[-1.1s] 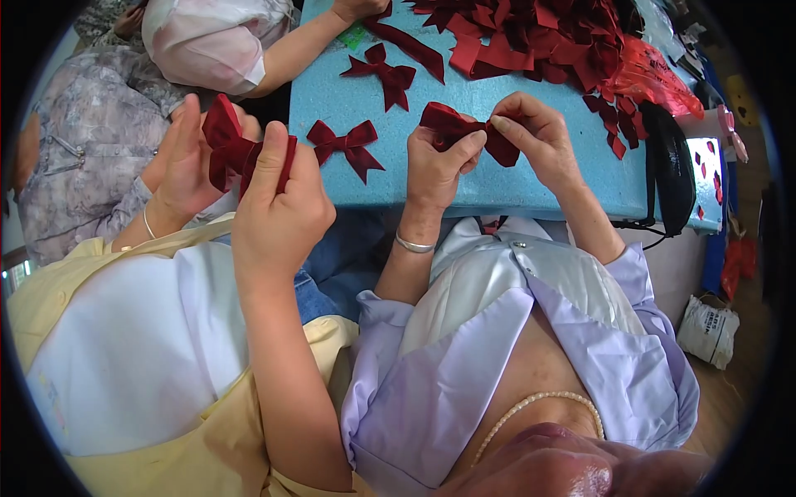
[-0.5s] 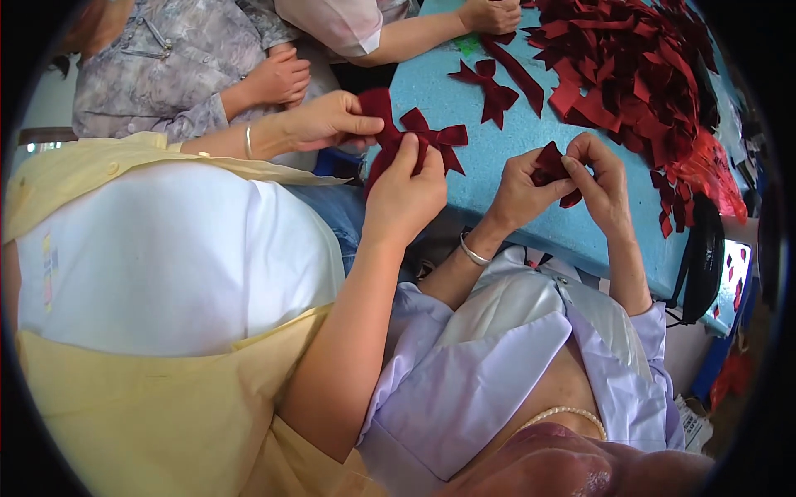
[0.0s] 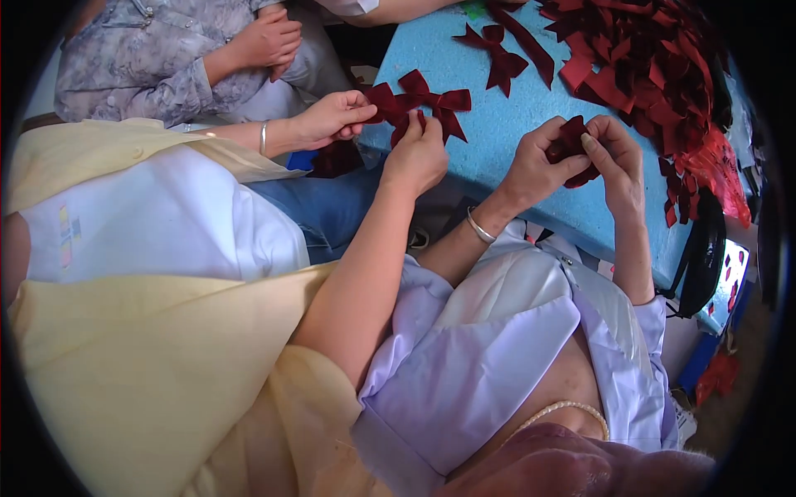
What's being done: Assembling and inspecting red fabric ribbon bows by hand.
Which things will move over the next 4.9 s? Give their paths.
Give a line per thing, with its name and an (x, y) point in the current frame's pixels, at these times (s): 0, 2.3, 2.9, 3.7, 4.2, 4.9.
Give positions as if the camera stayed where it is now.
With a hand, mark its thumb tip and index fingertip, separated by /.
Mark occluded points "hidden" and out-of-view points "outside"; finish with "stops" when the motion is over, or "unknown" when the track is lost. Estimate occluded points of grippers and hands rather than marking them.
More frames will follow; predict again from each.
dark red velvet ribbon bow: (572, 149) (575, 157) (574, 155) (590, 162) stops
left hand: (589, 159)/(585, 141) (574, 148)/(569, 140) (581, 168)/(575, 147) (591, 168)/(584, 160) (590, 166)/(584, 155) (592, 167)/(579, 156)
right hand: (586, 136)/(589, 140) (582, 171)/(580, 152) (603, 165)/(606, 134) (612, 163)/(616, 127) (603, 155)/(599, 146) (606, 164)/(596, 166)

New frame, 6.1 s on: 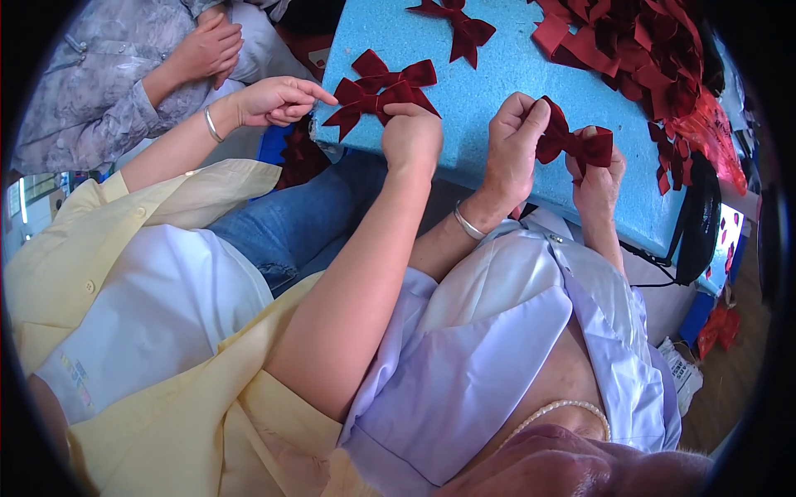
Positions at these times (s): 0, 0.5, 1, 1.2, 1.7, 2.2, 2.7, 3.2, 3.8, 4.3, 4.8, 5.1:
left hand: (544, 103)/(546, 116) (523, 92)/(533, 112) (530, 114)/(535, 117) (550, 133)/(546, 122) (559, 137)/(554, 132) (569, 133)/(564, 131) (562, 133)/(556, 129) (562, 142)/(559, 136) (561, 133)/(557, 126) (565, 136)/(559, 124) (573, 152)/(564, 126) (570, 156)/(563, 128)
right hand: (589, 135)/(575, 134) (595, 131)/(584, 130) (600, 122)/(580, 134) (597, 122)/(577, 132) (589, 122)/(575, 130) (582, 125)/(577, 119) (591, 159)/(584, 126) (575, 145)/(579, 134) stops

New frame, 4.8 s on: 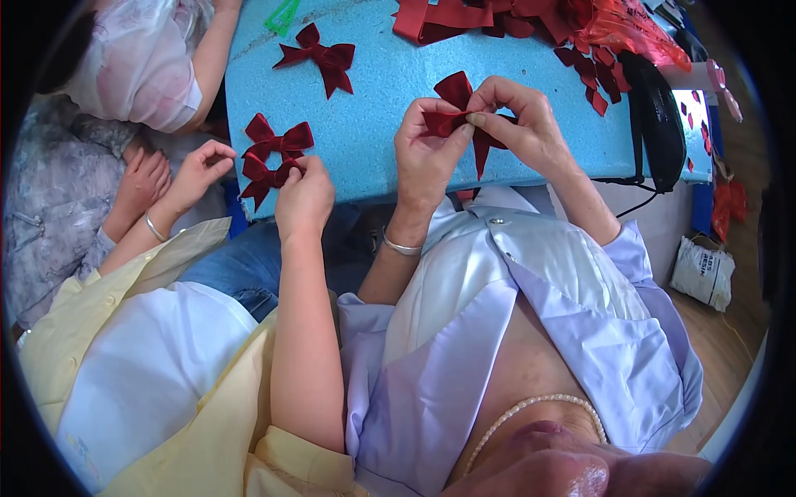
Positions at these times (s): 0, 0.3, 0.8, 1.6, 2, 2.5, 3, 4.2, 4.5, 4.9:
left hand: (475, 127)/(453, 106) (475, 131)/(455, 107) (471, 135)/(447, 102) (461, 116)/(452, 100) (441, 112)/(430, 96) (447, 113)/(446, 104) (443, 111)/(443, 101) (451, 110)/(444, 101) (460, 118)/(452, 106) (463, 122)/(452, 109)
right hand: (478, 117)/(480, 113) (479, 119)/(484, 118) (490, 102)/(488, 103) (471, 99)/(466, 99) (471, 103)/(465, 104) (468, 103)/(462, 104) (470, 99)/(464, 102) (481, 105)/(481, 98) (472, 114)/(476, 110) (467, 111)/(474, 108)

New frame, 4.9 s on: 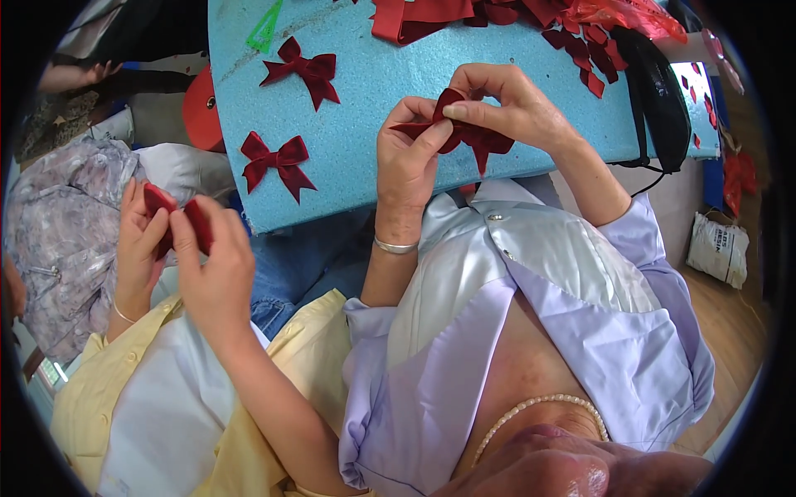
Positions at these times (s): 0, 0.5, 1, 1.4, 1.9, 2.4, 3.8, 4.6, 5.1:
dark red velvet ribbon bow: (458, 128) (451, 130) (439, 134) (435, 132) (442, 119) (433, 123) (448, 111) stops
left hand: (451, 123)/(438, 111) (465, 128)/(447, 107) (440, 125)/(425, 106) (436, 122)/(418, 104) (433, 111)/(421, 101) (439, 117)/(432, 108) (432, 107)/(424, 99) (455, 127)/(438, 105) (457, 123)/(436, 102)
right hand: (453, 111)/(461, 107) (461, 113)/(446, 110) (461, 112)/(431, 98) (458, 113)/(433, 99) (455, 113)/(440, 109) (454, 111)/(447, 111) (474, 92)/(465, 99) (487, 114)/(476, 97) (492, 117)/(489, 100)

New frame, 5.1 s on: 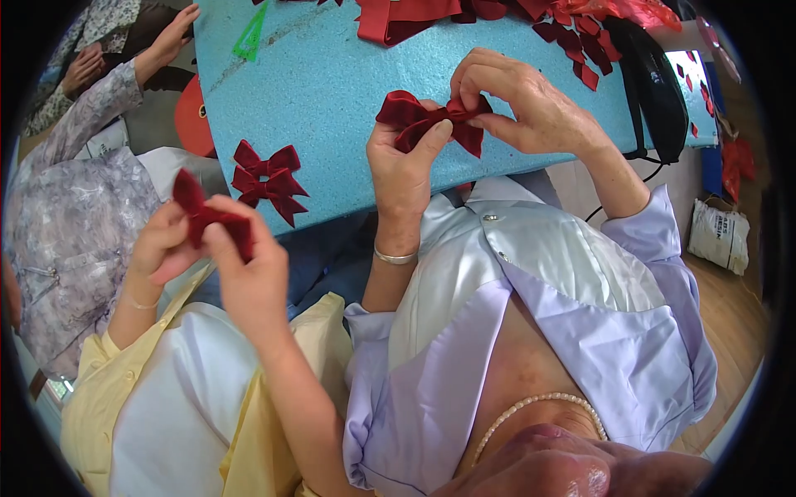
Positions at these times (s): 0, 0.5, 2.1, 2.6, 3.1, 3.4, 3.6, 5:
dark red velvet ribbon bow: (440, 118) (444, 114) (426, 107) (437, 104) (424, 80) (417, 91) (413, 92) (409, 91)
left hand: (447, 126)/(426, 105) (459, 124)/(434, 97) (419, 124)/(411, 116) (402, 122)/(409, 121) (363, 123)/(370, 111) (397, 101)/(392, 88) (391, 99)/(383, 87) (391, 92)/(389, 81)
right hand: (483, 118)/(480, 101) (476, 124)/(478, 106) (446, 86)/(440, 85) (456, 79)/(452, 84) (448, 58)/(443, 68) (441, 68)/(434, 73) (438, 67)/(429, 72) (436, 71)/(422, 71)

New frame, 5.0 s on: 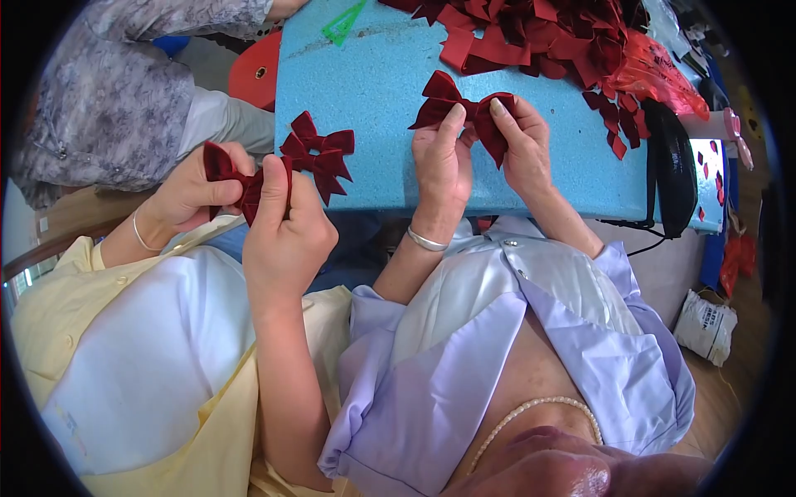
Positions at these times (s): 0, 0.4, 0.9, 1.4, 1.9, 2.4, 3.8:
dark red velvet ribbon bow: (471, 112) (468, 114) (472, 124) (466, 131) (471, 113) (474, 130) (483, 152)
left hand: (458, 108)/(458, 99) (451, 108)/(448, 95) (478, 121)/(466, 101) (469, 123)/(457, 104) (421, 114)/(425, 108) (470, 135)/(464, 122) (476, 132)/(481, 116)
right hand: (498, 102)/(486, 100) (501, 104)/(485, 105) (475, 90)/(467, 90) (475, 76)/(463, 84) (495, 107)/(485, 106) (491, 114)/(484, 119) (497, 136)/(497, 144)

